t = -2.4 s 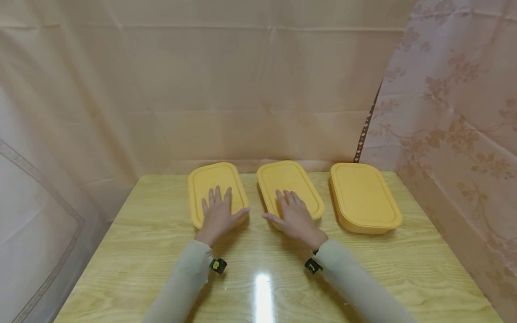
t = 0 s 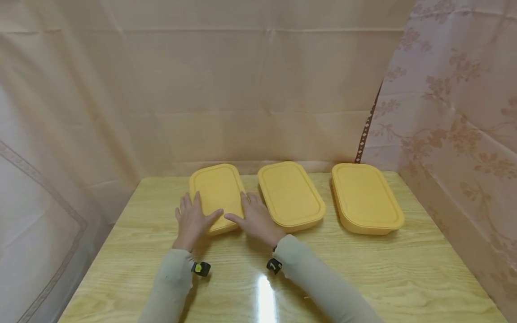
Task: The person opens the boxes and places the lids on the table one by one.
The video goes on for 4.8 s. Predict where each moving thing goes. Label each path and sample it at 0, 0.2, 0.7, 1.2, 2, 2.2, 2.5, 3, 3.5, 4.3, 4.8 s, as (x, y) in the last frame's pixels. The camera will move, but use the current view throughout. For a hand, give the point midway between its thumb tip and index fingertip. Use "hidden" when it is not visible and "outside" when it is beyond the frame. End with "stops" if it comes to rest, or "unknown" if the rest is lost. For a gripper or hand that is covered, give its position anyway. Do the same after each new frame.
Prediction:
left hand: (210, 201) (207, 202) (202, 205) (203, 207) (203, 209) (203, 207) stops
right hand: (235, 202) (235, 203) (240, 205) (242, 204) (244, 210) (245, 209) (245, 211) (245, 211) (247, 213) (247, 216) (242, 218)

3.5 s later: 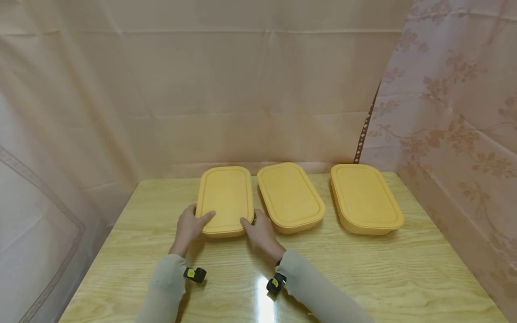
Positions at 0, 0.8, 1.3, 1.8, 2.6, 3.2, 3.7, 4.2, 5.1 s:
yellow plastic lid: (225, 199) (227, 200) (224, 200) (217, 199) (211, 198) stops
yellow plastic box base: (225, 210) (227, 211) (224, 210) (217, 210) (211, 209) stops
left hand: (208, 208) (209, 209) (206, 208) (198, 207) (192, 208) (191, 207) (195, 206) (206, 210) (216, 227)
right hand: (247, 214) (246, 218) (241, 219) (234, 218) (227, 218) stops

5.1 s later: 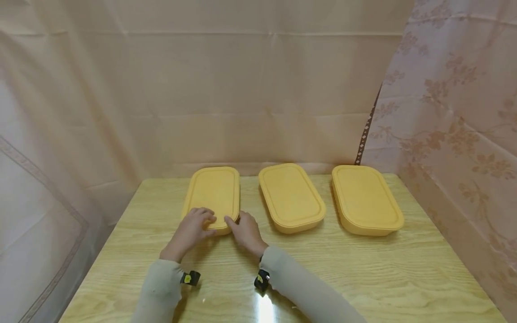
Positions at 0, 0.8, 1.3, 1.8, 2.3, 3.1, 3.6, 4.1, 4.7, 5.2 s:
yellow plastic lid: (212, 197) (212, 197) (212, 197) (212, 197) (211, 193) (207, 186) (204, 183) (200, 178) (191, 177) (182, 180)
left hand: (217, 226) (221, 228) (221, 228) (221, 227) (218, 220) (208, 214) (202, 210) (195, 206) (183, 204) (174, 203)

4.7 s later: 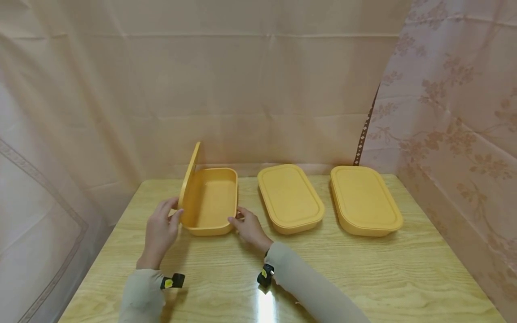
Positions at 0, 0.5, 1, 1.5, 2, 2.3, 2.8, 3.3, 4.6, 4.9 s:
yellow plastic lid: (190, 179) (181, 181) (177, 184) (174, 189) (172, 193) (173, 194) (171, 194) (168, 195) (164, 201) (163, 204)
left hand: (182, 205) (174, 204) (168, 204) (164, 207) (161, 211) (162, 215) (156, 214) (147, 213) (136, 220) (136, 227)

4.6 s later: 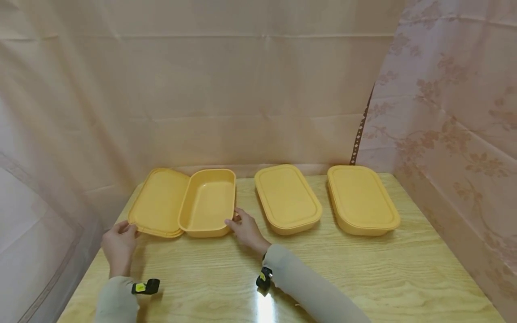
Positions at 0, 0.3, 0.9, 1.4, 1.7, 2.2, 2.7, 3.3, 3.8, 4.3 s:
yellow plastic lid: (161, 203) (159, 206) (156, 208) (153, 211) stops
left hand: (132, 223) (132, 230) (129, 234) (125, 239) (126, 242) (126, 242) (123, 239) (135, 222) (150, 213) (161, 209)
right hand: (230, 214) (230, 214) (224, 214) (220, 213) (220, 213) (221, 213) (222, 214) (223, 212) (226, 209) (228, 210)

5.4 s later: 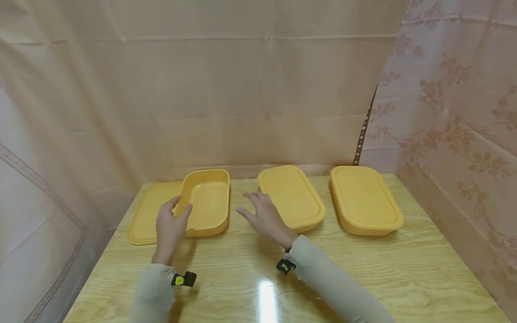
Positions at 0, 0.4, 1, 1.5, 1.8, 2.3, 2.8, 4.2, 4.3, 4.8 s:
left hand: (186, 201) (195, 200) (208, 197) (223, 196) (231, 197) (240, 197) (249, 199) (264, 201) (264, 202) (268, 205)
right hand: (241, 201) (244, 201) (249, 199) (257, 197) (261, 195) (267, 194) (274, 194) (288, 195) (289, 195) (296, 196)

